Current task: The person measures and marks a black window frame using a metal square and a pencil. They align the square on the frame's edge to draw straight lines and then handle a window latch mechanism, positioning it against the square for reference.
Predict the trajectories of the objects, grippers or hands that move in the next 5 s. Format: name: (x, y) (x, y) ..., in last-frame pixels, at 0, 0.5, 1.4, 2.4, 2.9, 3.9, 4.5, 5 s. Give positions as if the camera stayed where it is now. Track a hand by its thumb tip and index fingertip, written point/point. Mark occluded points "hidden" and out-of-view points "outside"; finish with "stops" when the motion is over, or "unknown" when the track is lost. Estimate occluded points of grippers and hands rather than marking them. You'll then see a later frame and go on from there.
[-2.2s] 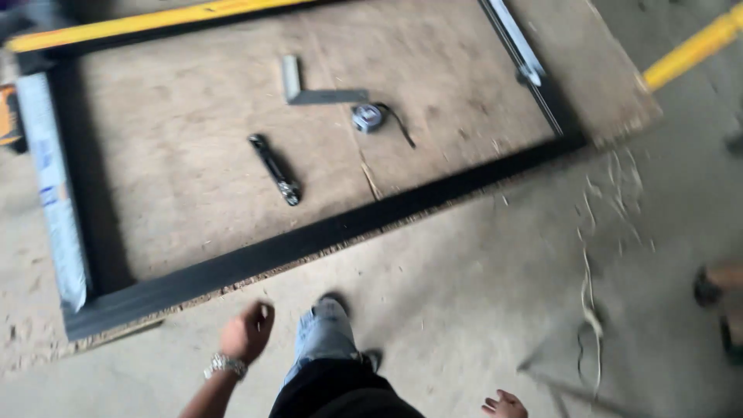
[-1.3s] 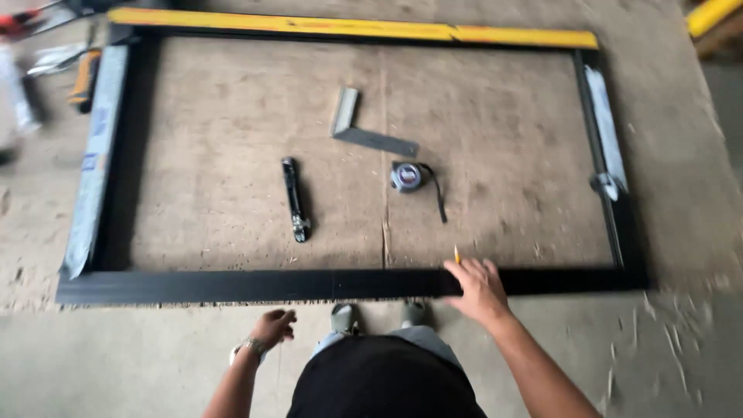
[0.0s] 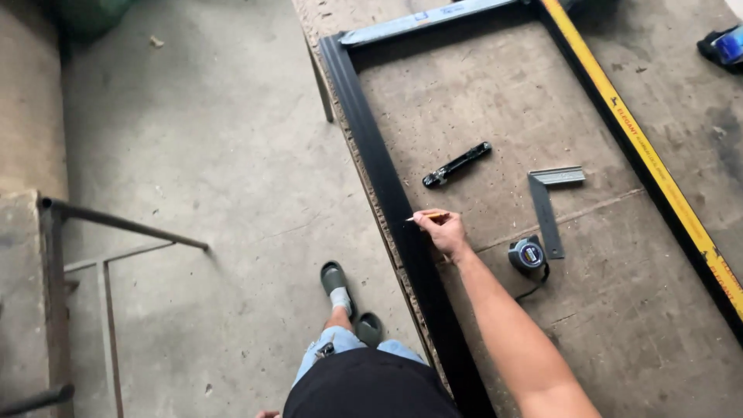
black rectangular window frame: (551, 221) (551, 221) (551, 221) (551, 221) (551, 221) (551, 221) (521, 220) (531, 173)
yellow pencil: (430, 216) (422, 215) (420, 215) (457, 302) (444, 273) (488, 281) (462, 330) (472, 350)
right hand: (411, 216)/(414, 213) (406, 216)/(408, 213) (405, 216)/(406, 213) (441, 298)/(442, 302) (431, 272)/(431, 272) (477, 275)/(473, 269) (417, 348)/(452, 327) (430, 350)/(472, 330)

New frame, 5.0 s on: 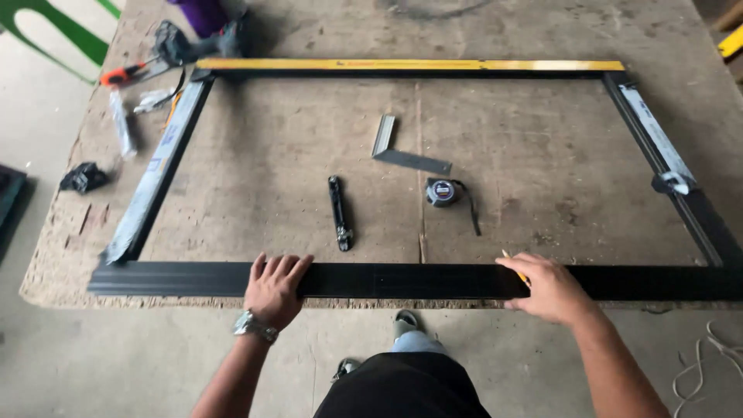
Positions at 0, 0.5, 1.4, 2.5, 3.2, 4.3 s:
black rectangular window frame: (412, 176) (445, 122) (413, 103) (407, 142) (410, 155) (408, 185)
yellow pencil: (519, 273) (585, 206) (627, 170) (583, 229) (568, 247) (484, 281)
left hand: (303, 298)/(309, 258) (281, 219)/(283, 207) (265, 181)/(269, 171) (284, 232)/(287, 225) (288, 249)/(290, 238) (336, 250)/(316, 252)
right hand: (508, 308)/(501, 265) (559, 255)/(550, 211) (573, 204)/(595, 189) (541, 255)/(562, 242) (535, 267)/(549, 260) (465, 300)/(475, 271)

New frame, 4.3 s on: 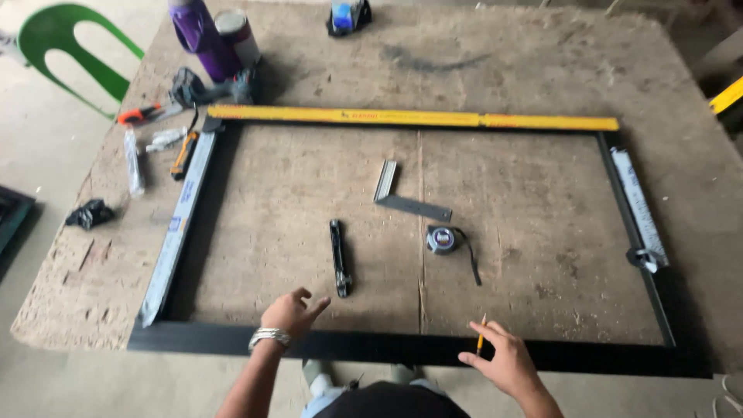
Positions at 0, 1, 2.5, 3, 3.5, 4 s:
yellow pencil: (481, 338) (307, 265) hidden hidden hidden hidden
metal try square: (401, 202) (377, 183) (377, 249) (367, 240) (350, 238) (336, 225)
black window latch: (340, 258) (204, 288) (148, 190) (154, 200) (126, 169) (183, 176)
left hand: (330, 300)/(311, 299) (255, 289)/(265, 285) (288, 252)/(316, 228) (289, 249)/(306, 232) (251, 230)/(313, 228) (277, 219)/(286, 212)
right hand: (461, 356)/(472, 324) (400, 193)/(377, 187) (430, 269)/(430, 275) (423, 258)/(426, 266) (409, 259)/(409, 226) (399, 250)/(395, 216)

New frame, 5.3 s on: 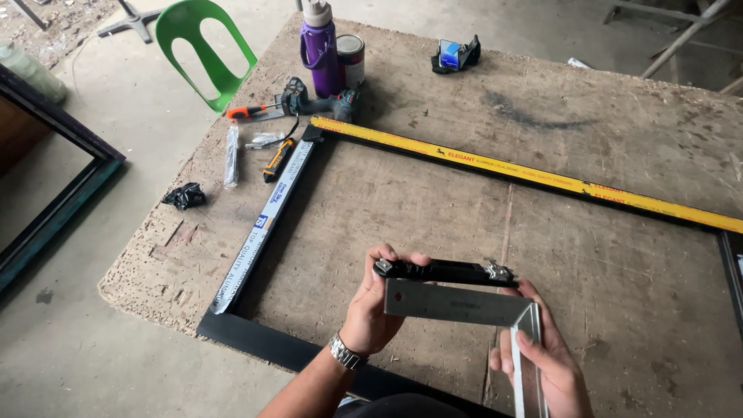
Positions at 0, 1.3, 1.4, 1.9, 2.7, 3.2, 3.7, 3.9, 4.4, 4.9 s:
metal try square: (482, 309) (502, 332) (508, 330) (513, 354) (501, 347) (499, 357) (443, 364) (471, 373) (518, 269) (471, 279)
black window latch: (445, 272) (473, 296) (481, 301) (501, 330) (489, 314) (482, 320) (430, 298) (384, 289) (438, 362) (424, 328)
left hand: (379, 271)/(392, 263) (412, 278)/(418, 278) (414, 282)/(427, 282) (428, 328)/(434, 319) (436, 309)/(440, 296) (420, 299)/(428, 295) (400, 267)/(417, 273) (407, 260)/(404, 266) (480, 336)/(473, 338) (441, 299)/(441, 321)
right hand: (519, 334)/(519, 282) (536, 326)/(518, 315) (547, 326)/(530, 323) (570, 346)/(543, 333) (558, 333)/(522, 341) (541, 349)/(518, 351) (462, 347)/(456, 342) (479, 364)/(473, 358) (527, 311)/(532, 309) (448, 309)/(464, 300)

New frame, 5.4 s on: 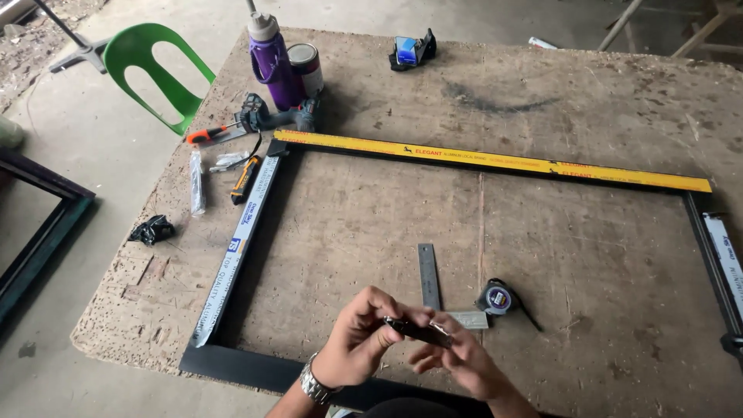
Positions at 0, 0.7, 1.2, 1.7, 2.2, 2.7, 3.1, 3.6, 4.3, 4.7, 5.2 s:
metal try square: (432, 293) (432, 293) (432, 293) (432, 293) (432, 293) (432, 293) (435, 300) (551, 310) (467, 313) (462, 315) (451, 325)
black window latch: (418, 331) (453, 314) (435, 311) (434, 315) (442, 313) (398, 300) (405, 292) (390, 255) (419, 282) (415, 293) (422, 295)
left hand: (399, 331)/(395, 321) (390, 305)/(394, 293) (368, 309)/(370, 297) (364, 310)/(355, 293) (375, 316)/(375, 299) (400, 314)/(405, 296) (413, 308)/(418, 288) (398, 265)/(393, 250) (414, 299)/(415, 271) (408, 335)/(413, 288) (370, 279)/(386, 281)
right hand: (446, 356)/(422, 314) (504, 352)/(522, 286) (507, 338)/(513, 315) (512, 344)/(530, 321) (513, 328)/(525, 313) (460, 318)/(475, 287) (443, 336)/(440, 313) (586, 345)/(579, 345) (505, 334)/(498, 339) (503, 335)/(495, 339) (493, 330)/(488, 287)

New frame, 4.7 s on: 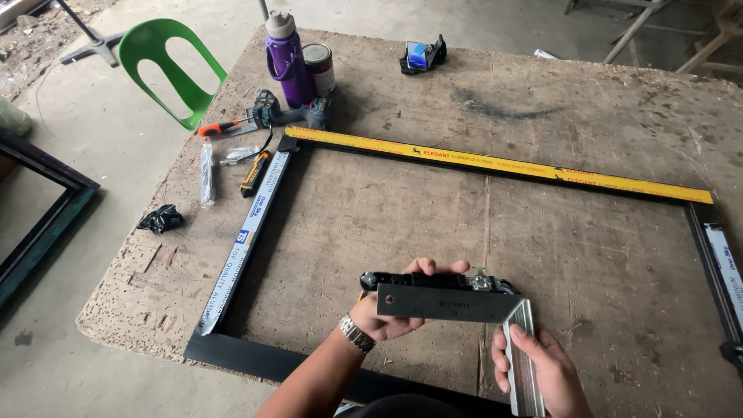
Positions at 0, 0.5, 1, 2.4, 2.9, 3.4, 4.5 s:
metal try square: (474, 307) (463, 316) (460, 313) (442, 339) (455, 327) (463, 323) (462, 320)
black window latch: (431, 282) (435, 286) (439, 302) (412, 318) (432, 300) (440, 295) (440, 299)
left hand: (423, 322)/(429, 277) (385, 268)/(400, 271) (375, 256)/(390, 286) (395, 306)/(403, 283) (367, 281)/(393, 283) (374, 284)/(404, 282) (386, 292)/(385, 292)
right hand: (513, 329)/(504, 333) (503, 323)/(499, 282) (491, 319)/(479, 287) (469, 324)/(455, 304) (494, 323)/(490, 286) (499, 313)/(486, 286) (495, 312)/(480, 297)

